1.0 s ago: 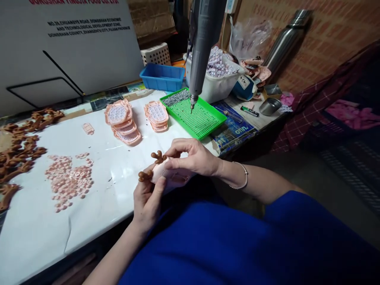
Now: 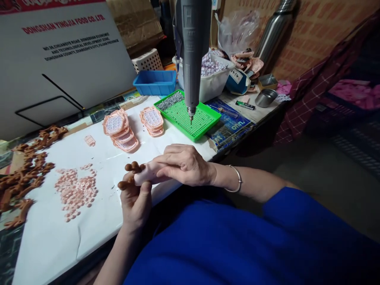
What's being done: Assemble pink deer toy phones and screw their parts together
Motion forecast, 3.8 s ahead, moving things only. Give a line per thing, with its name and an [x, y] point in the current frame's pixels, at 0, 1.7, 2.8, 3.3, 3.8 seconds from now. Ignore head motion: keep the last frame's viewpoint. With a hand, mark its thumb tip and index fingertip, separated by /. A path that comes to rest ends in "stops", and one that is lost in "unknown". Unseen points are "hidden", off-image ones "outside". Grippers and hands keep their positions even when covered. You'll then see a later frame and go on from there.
pink deer toy phone with antlers: [150, 172] [184, 159] [185, 158] [185, 160] [184, 162]
gray electric screwdriver: [193, 48] [190, 39] [233, 40] hidden hidden
left hand: [147, 181]/[138, 172] [189, 144]/[186, 147] [191, 143]/[184, 144] stops
right hand: [154, 172]/[148, 165] [181, 78]/[180, 70] [207, 71]/[205, 71] unknown

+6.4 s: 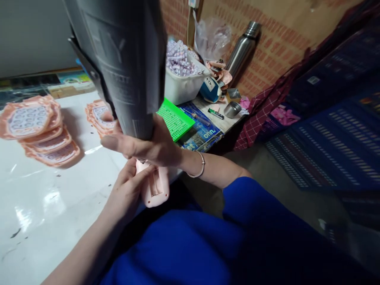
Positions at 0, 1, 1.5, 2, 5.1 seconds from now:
pink deer toy phone with antlers: [153, 182] [131, 167] [128, 165] [120, 164] [83, 206]
gray electric screwdriver: [125, 63] [215, 44] [172, 76] hidden hidden
left hand: [162, 167]/[152, 157] [131, 164]/[134, 149] [126, 161]/[127, 142] [127, 165]/[122, 144] [91, 216]/[85, 201]
right hand: [77, 146]/[107, 129] [178, 70]/[176, 70] [97, 143]/[105, 99] unknown

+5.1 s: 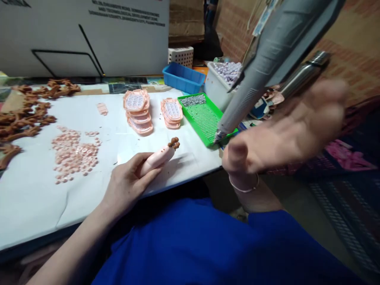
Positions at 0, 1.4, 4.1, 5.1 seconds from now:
pink deer toy phone with antlers: [157, 160] outside hidden hidden
pink phone back shell: hidden hidden [133, 121] [161, 178]
green and brown circuit board: hidden hidden [156, 134] [171, 153]
small round wired speaker: hidden hidden [181, 136] [188, 160]
left hand: [161, 167]/[156, 158] outside [142, 123]/[133, 115] [160, 175]/[157, 158]
right hand: [187, 131]/[189, 117] [137, 178]/[127, 181] [175, 134]/[171, 129] [186, 159]/[184, 158]

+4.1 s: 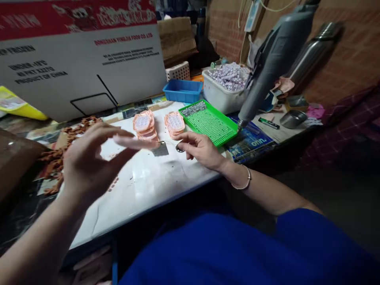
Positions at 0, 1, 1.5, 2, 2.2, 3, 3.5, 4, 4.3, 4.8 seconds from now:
pink phone back shell: [137, 142] [171, 189] [144, 190] [144, 190] [144, 190] [144, 190] [144, 190] [144, 190] [144, 190] [146, 187]
green and brown circuit board: [159, 149] [178, 163] [178, 160] [134, 205] [122, 214] [130, 211] [126, 208] [122, 200] [117, 181] [142, 157]
small round wired speaker: [180, 147] [195, 168] [194, 167] [164, 205] [152, 200] [148, 174] stops
left hand: [141, 144]/[133, 139] [167, 186]/[163, 171] [179, 152]/[175, 139] [123, 223]/[126, 200] [109, 236]/[113, 216] [124, 226]/[127, 216] [117, 220]/[120, 218] [109, 213]/[116, 213] [114, 203]/[93, 194] [132, 195]/[137, 187]
right hand: [175, 147]/[172, 142] [193, 168]/[192, 166] [193, 166]/[191, 166] [165, 209]/[164, 205] [151, 199]/[152, 199] [146, 170]/[148, 172] [148, 169]/[154, 173] [122, 186]/[102, 187] [125, 176]/[124, 177] [143, 160]/[152, 159]

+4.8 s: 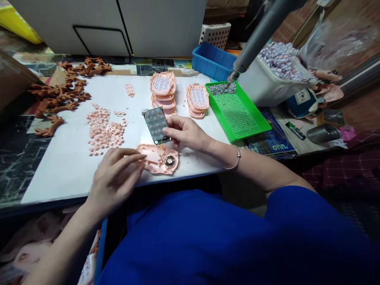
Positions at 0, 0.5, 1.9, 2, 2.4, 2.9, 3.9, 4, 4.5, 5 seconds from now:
pink phone back shell: [157, 159] [165, 163] [161, 156] stops
green and brown circuit board: [157, 125] [172, 136] [176, 190] [178, 176] [182, 153] [180, 174] [173, 198] [173, 196] [178, 145] [172, 149]
left hand: [141, 163]/[148, 157] [165, 153]/[163, 155] [162, 163]/[160, 166] [160, 163]/[162, 166] [159, 165]/[164, 164] [160, 164]/[166, 168] [160, 164]/[162, 170] [160, 164]/[162, 169] [164, 161]/[167, 164] [165, 162]/[169, 163]
right hand: [159, 129]/[170, 131] [171, 145]/[178, 146] [183, 182]/[174, 179] [182, 173]/[176, 170] [180, 162]/[181, 161] [182, 175]/[178, 173] [182, 188]/[175, 184] [181, 186]/[173, 183] [179, 149]/[182, 149] [176, 152]/[177, 153]

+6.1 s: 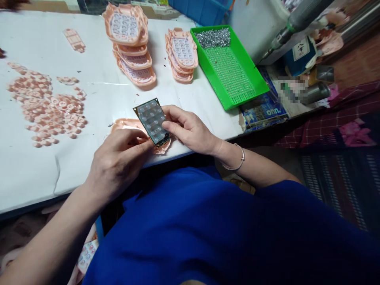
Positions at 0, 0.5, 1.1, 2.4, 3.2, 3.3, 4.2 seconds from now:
pink phone back shell: [140, 135] [142, 134] [143, 135] [145, 137] [153, 149] [158, 151] [149, 151]
green and brown circuit board: [153, 121] [149, 123] [150, 120] [145, 124] [150, 138] [155, 143] [154, 147]
left hand: [148, 147]/[156, 146] [149, 147]/[156, 146] [149, 147]/[155, 145] [148, 149]/[156, 145] [147, 158]/[133, 114] [154, 159]/[145, 124] [154, 163]/[136, 137]
right hand: [160, 124]/[151, 118] [159, 123]/[147, 113] [158, 121]/[147, 115] [155, 122]/[143, 115] [153, 131]/[142, 126] [156, 130]/[136, 124] [162, 157]/[148, 139]

